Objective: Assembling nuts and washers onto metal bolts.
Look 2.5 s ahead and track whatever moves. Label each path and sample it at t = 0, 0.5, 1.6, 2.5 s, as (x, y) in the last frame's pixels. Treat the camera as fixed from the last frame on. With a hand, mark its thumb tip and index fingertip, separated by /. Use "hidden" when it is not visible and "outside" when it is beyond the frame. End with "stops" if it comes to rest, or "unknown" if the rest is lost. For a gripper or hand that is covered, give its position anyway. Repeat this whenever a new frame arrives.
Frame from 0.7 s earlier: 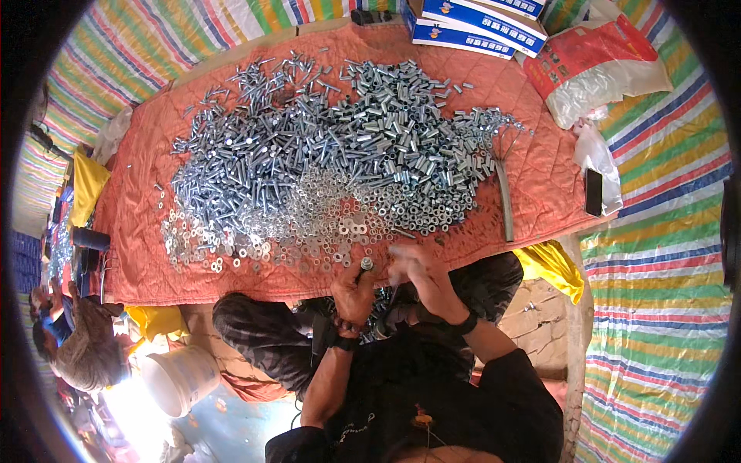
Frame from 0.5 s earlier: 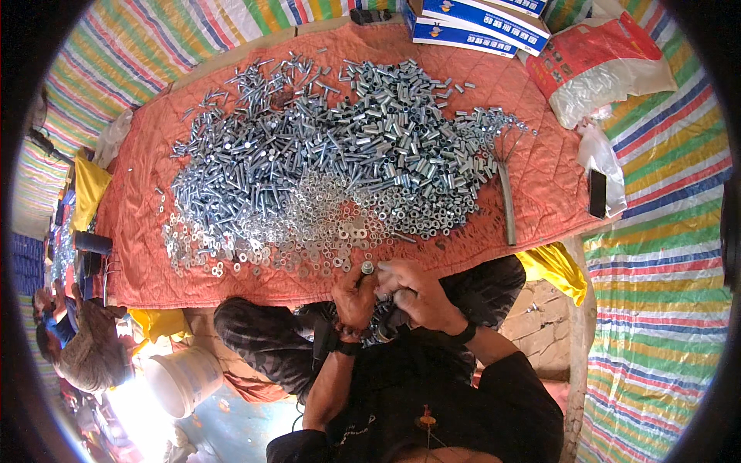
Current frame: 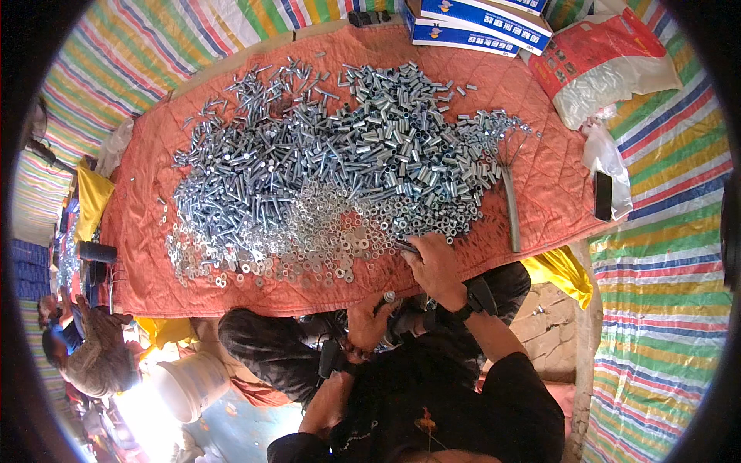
silver metal sleeve: hidden hidden (395, 205) (377, 264)
left hand: (390, 303)/(386, 295) (385, 248)/(390, 237) (364, 270)/(365, 262) (360, 277)/(361, 264)
right hand: (407, 255)/(409, 241) (407, 249)/(412, 244) (393, 212)/(402, 203) (384, 270)/(376, 256)

